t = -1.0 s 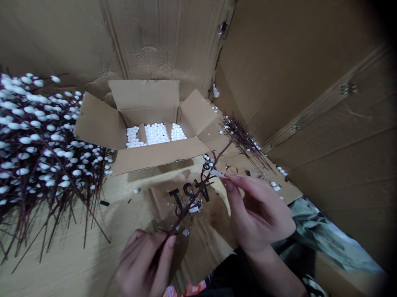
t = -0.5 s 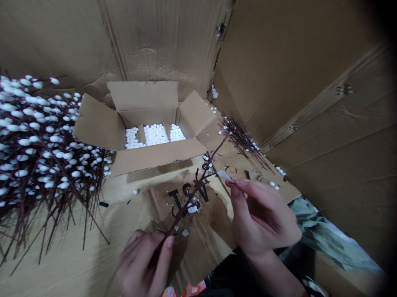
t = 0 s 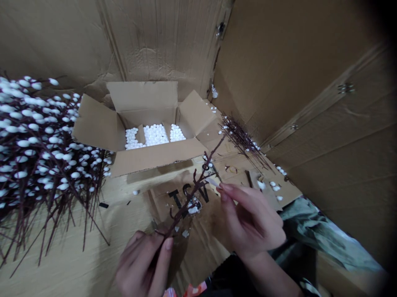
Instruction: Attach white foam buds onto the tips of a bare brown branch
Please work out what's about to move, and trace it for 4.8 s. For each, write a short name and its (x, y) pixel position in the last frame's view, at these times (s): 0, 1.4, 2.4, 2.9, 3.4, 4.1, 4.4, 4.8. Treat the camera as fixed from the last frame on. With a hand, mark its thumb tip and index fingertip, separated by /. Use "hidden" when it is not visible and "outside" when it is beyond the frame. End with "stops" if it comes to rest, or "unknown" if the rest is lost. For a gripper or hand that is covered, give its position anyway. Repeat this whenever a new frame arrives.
brown branch: (195, 189) (194, 190) (184, 187) (187, 187) (186, 187) (192, 189) stops
small white glue stick: (214, 184) (203, 180) (210, 170) (195, 169) (191, 172) (194, 169) (195, 171) (201, 171)
left hand: (166, 242)/(172, 243) (164, 242)/(171, 239) (158, 243)/(168, 248) (159, 244)/(168, 253) (157, 245)/(168, 252) (160, 242)/(169, 252) (161, 243)/(169, 252) (162, 241)/(170, 244)
right hand: (223, 192)/(221, 188) (216, 189)/(210, 191) (219, 175)/(216, 176) (205, 178)/(199, 180) (202, 179)/(196, 180) (201, 178)/(200, 169) (205, 180)/(206, 171) (207, 177)/(211, 169)

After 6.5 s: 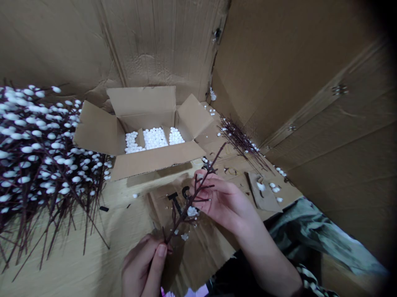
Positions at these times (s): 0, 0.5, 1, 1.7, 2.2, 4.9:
brown branch: (194, 197) (194, 197) (195, 196) (194, 197) hidden (207, 201)
small white glue stick: (201, 173) (198, 173) (199, 175) (216, 169) (222, 166) (198, 183)
right hand: (200, 185)/(200, 177) (201, 183)/(198, 175) (206, 185)/(203, 175) (213, 170)/(218, 166) (222, 171)/(224, 167) (209, 185)/(204, 188)

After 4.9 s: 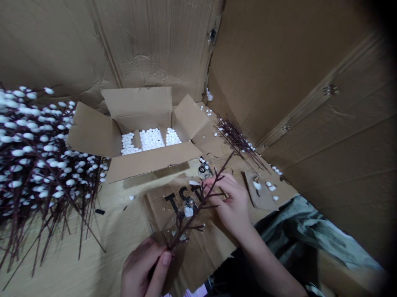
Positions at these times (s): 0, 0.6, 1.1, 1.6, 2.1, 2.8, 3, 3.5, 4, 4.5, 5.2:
brown branch: (203, 201) (184, 183) (182, 168) (217, 174) (229, 126) (213, 108) (212, 107) (202, 112) (196, 104) (199, 100) (196, 103)
small white glue stick: (195, 183) (194, 198) stops
white foam bud: hidden hidden hidden hidden hidden hidden hidden (177, 145) (191, 154) (193, 157) (192, 159)
left hand: (167, 251)/(171, 266) (171, 240)/(177, 249) (178, 230)/(196, 242) (204, 228)/(209, 227) (155, 142)/(155, 145) unknown
right hand: (205, 185)/(201, 188) (200, 216)/(188, 211) (196, 233)/(181, 222) (209, 234)/(195, 223) (224, 152)/(216, 159) (211, 136)/(204, 142) (211, 138)/(205, 146) (204, 143)/(202, 159) (200, 150)/(197, 167) (202, 152)/(202, 169) (201, 154)/(201, 173)

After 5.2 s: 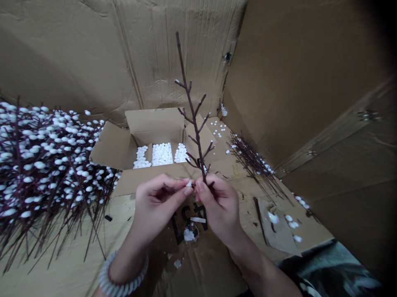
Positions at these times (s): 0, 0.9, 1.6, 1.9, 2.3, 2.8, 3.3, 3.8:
brown branch: (197, 130) (193, 132) (185, 132) (202, 125) (266, 116) (284, 121) (283, 120) (280, 120)
white foam bud: (189, 184) (189, 187) (190, 187) (194, 180) (232, 157) (245, 151) stops
left hand: (191, 188)/(189, 187) (194, 190)/(188, 191) (192, 191)/(188, 192) (196, 189)/(195, 177) (203, 197)/(207, 205) (206, 194)/(204, 185) (202, 187)/(199, 181) (190, 186)/(188, 179)
right hand: (197, 180)/(196, 199) (195, 183)/(194, 200) (194, 185)/(192, 200) (202, 178)/(199, 193) (241, 156)/(233, 170) (256, 152)/(245, 164) stops

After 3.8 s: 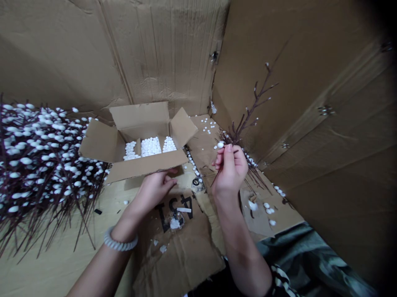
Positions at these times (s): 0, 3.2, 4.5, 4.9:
brown branch: (248, 116) (232, 119) (192, 130) (201, 126)
white foam bud: (220, 144) (211, 147) (184, 156) (187, 156)
white foam bud: hidden hidden (182, 196) (163, 202)
left hand: (177, 179)/(175, 173) (190, 163)/(188, 157) (183, 200)/(191, 193) (164, 207)/(168, 199)
right hand: (229, 144)/(220, 156) (218, 144)/(212, 157) (189, 152)/(186, 163) (192, 154)/(188, 166)

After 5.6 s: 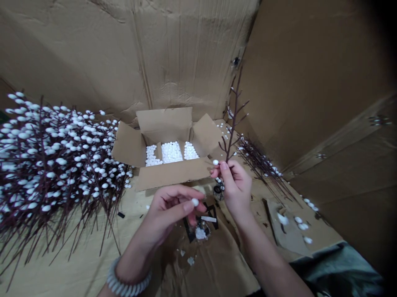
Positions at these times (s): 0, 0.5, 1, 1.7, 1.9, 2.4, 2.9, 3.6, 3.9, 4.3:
brown branch: (233, 129) (235, 128) (233, 130) (231, 132) (231, 131) (248, 129) (196, 124) (179, 136) (175, 143) (160, 143)
white foam bud: (215, 163) (216, 162) (215, 163) (215, 165) (214, 165) (220, 167) (187, 187) (175, 189) (172, 189) (168, 181)
white foam bud: (195, 202) (114, 179) (96, 174) (105, 192) (115, 185) (122, 194) (129, 183) (142, 185) (143, 191) (143, 190)
left hand: (197, 204)/(200, 199) (119, 175)/(123, 175) (98, 172)/(97, 174) (105, 194)/(111, 187) (118, 185)/(121, 177) (132, 198)/(123, 189) (131, 186)/(137, 175) (146, 189)/(142, 181) (146, 190)/(147, 187) (144, 192)/(147, 184)
right hand: (222, 162)/(216, 175) (222, 163)/(217, 175) (221, 164)/(215, 175) (220, 165)/(215, 177) (219, 165)/(214, 177) (227, 168)/(220, 177) (196, 183)/(191, 199) (182, 183)/(179, 201) (182, 183)/(174, 197) (184, 178)/(171, 192)

